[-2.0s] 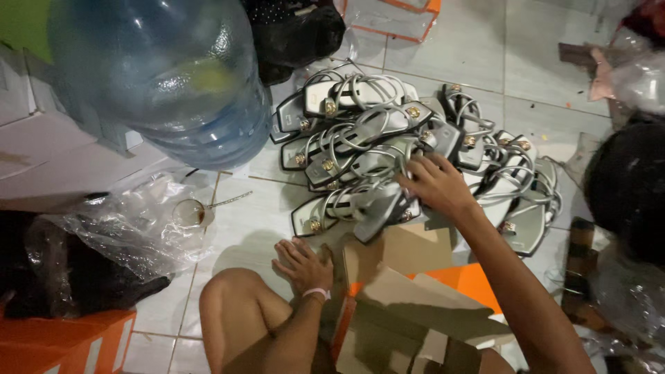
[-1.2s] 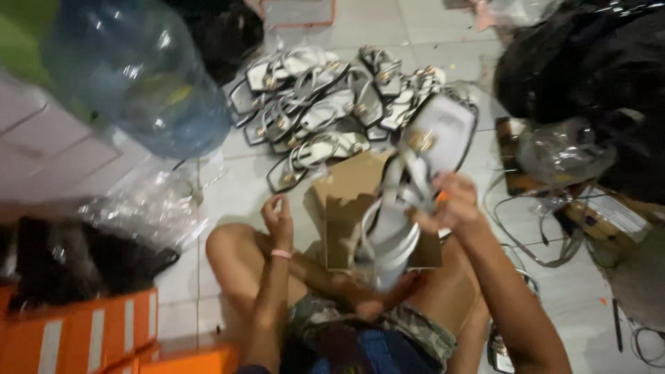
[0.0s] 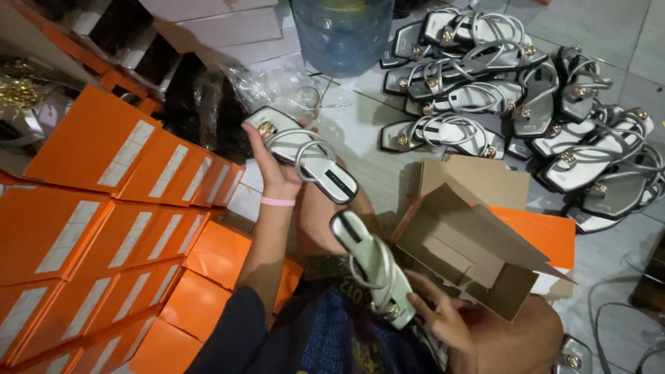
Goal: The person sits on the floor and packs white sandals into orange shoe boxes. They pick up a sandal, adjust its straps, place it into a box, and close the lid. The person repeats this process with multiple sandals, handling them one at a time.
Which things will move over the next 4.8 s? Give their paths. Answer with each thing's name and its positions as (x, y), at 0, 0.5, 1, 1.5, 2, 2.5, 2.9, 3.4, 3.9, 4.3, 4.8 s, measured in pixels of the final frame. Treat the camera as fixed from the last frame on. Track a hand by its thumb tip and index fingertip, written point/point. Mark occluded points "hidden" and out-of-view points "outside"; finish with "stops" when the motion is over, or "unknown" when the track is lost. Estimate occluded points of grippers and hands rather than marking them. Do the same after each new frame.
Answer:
white strappy sandal with gold ornament: (301, 155) (373, 188) (431, 228) (437, 230) (455, 226) (468, 235) (433, 255) (428, 287) (456, 297) stops
white strappy sandal with gold ornament: (372, 268) (386, 254) stops
left hand: (242, 124)/(286, 113) (327, 129)/(382, 142) (424, 181)/(443, 189) (423, 255)/(428, 240) (414, 275)/(423, 266) (448, 291)/(454, 272) (427, 292)/(430, 279) (440, 299)/(454, 287) (451, 311)/(453, 297) (425, 293)/(421, 290) (448, 309)/(447, 293)
right hand: (408, 294)/(404, 272) (435, 268)/(437, 256) (419, 248)/(426, 235) (433, 255)/(444, 244) (427, 287)/(433, 271) (449, 301)/(452, 290) (451, 322)/(452, 302) (449, 313)/(451, 306) (461, 316)/(463, 316) (454, 331)/(450, 328) (456, 318)/(454, 315)

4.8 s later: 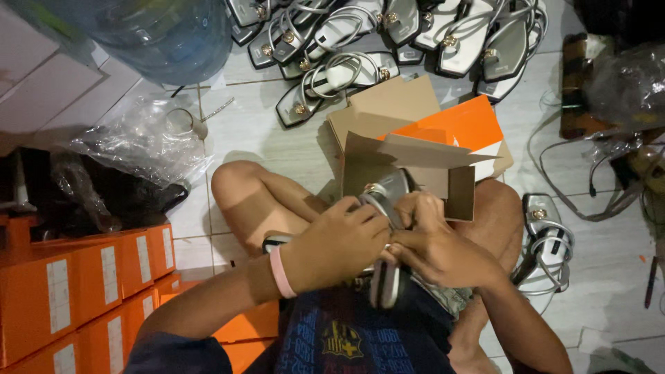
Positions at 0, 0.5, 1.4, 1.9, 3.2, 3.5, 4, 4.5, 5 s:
white strappy sandal with gold ornament: (388, 237) (404, 240) (386, 257) (405, 279) (370, 250) (374, 239) (380, 215) (377, 258) (376, 233)
left hand: (381, 252)/(376, 237) (378, 267)/(381, 250) (406, 256)/(398, 236) (385, 268)/(380, 255) (374, 283)/(371, 269) (394, 279)/(381, 260) (372, 271)/(372, 260) (388, 275)/(384, 263) (391, 298)/(384, 277)
right hand: (392, 255)/(393, 252) (401, 270)/(400, 259) (416, 258)/(411, 239) (424, 275)/(423, 268) (429, 297)/(426, 289) (399, 278)/(399, 261) (407, 289)/(408, 283) (407, 285)/(409, 271) (408, 291)/(412, 280)

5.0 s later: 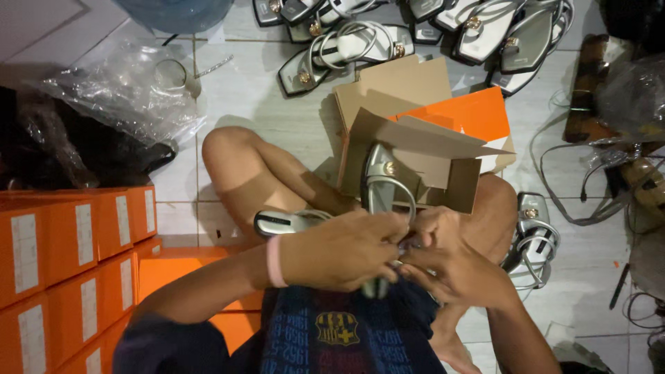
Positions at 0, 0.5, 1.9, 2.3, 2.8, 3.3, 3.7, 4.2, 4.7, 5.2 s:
white strappy sandal with gold ornament: (379, 216) (372, 234) (409, 255) (405, 254) (397, 251) (410, 258) (403, 255) (380, 221) (387, 217) (389, 238)
left hand: (390, 285)/(384, 263) (364, 269)/(356, 252) (374, 269)/(387, 245) (399, 269)/(389, 253) (406, 277)/(411, 252) (382, 258)/(373, 253) (389, 267)/(386, 252) (399, 267)/(394, 254) (379, 262)/(374, 251) (388, 259)/(364, 201)
right hand: (404, 278)/(410, 268) (407, 284)/(408, 275) (405, 280)/(403, 271) (398, 269)/(397, 260) (406, 275)/(407, 253) (418, 279)/(412, 261) (418, 278)/(414, 262) (411, 272)/(409, 257) (434, 280)/(436, 286) (408, 236)/(409, 239)

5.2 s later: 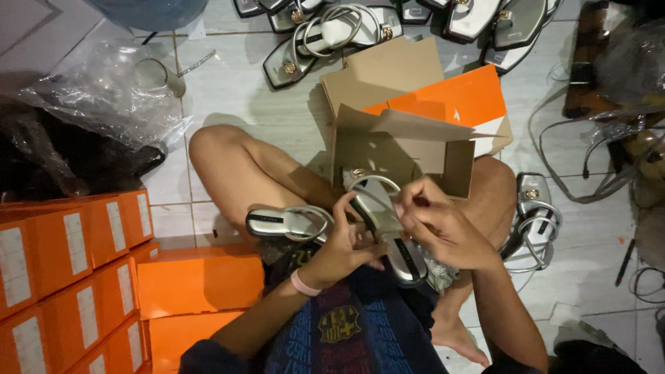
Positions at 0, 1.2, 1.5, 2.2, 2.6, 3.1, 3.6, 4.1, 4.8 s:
white strappy sandal with gold ornament: (384, 226) (373, 220) (374, 220) (382, 206) (389, 196) (405, 173) (397, 157) stops
white strappy sandal with gold ornament: (296, 223) (296, 223) (296, 223) (296, 223) (296, 223) (311, 234) (300, 206) (304, 213) (328, 218)
left hand: (385, 248)/(359, 190) (363, 260)/(357, 201) (363, 266)/(354, 211) (365, 251)/(346, 205) (367, 243)/(355, 202) (288, 248)/(291, 217) (317, 247)/(299, 204) (325, 253)/(305, 211) (317, 250)/(316, 241)
right hand: (404, 224)/(405, 226) (409, 237)/(411, 213) (414, 209)/(407, 197) (426, 209)/(411, 191) (412, 223)/(409, 196) (433, 168)/(420, 154) (378, 217)/(375, 211) (346, 239)/(352, 226) (344, 264)/(344, 250)

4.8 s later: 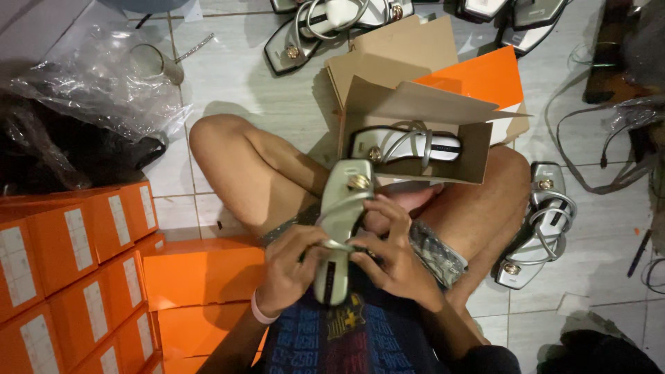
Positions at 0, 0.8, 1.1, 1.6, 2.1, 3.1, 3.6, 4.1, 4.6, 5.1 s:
white strappy sandal with gold ornament: (341, 231) (348, 228) (360, 237) (378, 229) (364, 244) (380, 220) (382, 224) (390, 196) (382, 211) (391, 230)
left hand: (324, 245)/(323, 237) (356, 261)/(343, 254) (352, 264)/(349, 266) (372, 266)/(363, 259) (372, 267)/(369, 261) (374, 257)/(365, 246) (383, 256)/(381, 246) (391, 259)/(399, 223) (367, 254)/(364, 240) (371, 257)/(361, 247)
right hand: (352, 260)/(352, 245) (355, 266)/(355, 250) (367, 274)/(360, 259) (373, 272)/(378, 253) (391, 275)/(389, 257) (405, 263)/(412, 249) (391, 261)/(395, 248) (392, 254)/(397, 243) (399, 262)/(404, 253) (408, 265)/(408, 252)

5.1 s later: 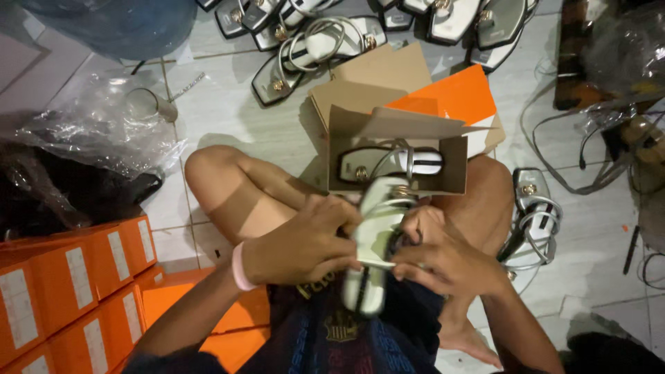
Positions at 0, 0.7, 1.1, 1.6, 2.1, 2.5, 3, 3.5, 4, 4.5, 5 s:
white strappy sandal with gold ornament: (375, 244) (382, 247) (378, 244) (379, 253) (379, 239) (369, 242) (365, 238) (373, 240) (362, 235) (365, 238) (387, 254)
left hand: (359, 272)/(349, 263) (349, 271)/(345, 258) (377, 270)/(366, 260) (372, 267)/(378, 258) (369, 273)/(365, 263) (353, 272)/(349, 265) (372, 276)/(366, 263) (373, 277)/(371, 265) (376, 281)/(372, 261) (356, 273)/(352, 262) (344, 270)/(332, 258)
right hand: (396, 277)/(396, 264) (391, 277)/(390, 265) (384, 268)/(384, 258) (383, 273)/(381, 261) (392, 277)/(387, 264) (409, 285)/(406, 273) (393, 277)/(392, 263) (382, 278)/(383, 262) (395, 276)/(395, 265) (396, 277)/(395, 272) (399, 279)/(399, 273)

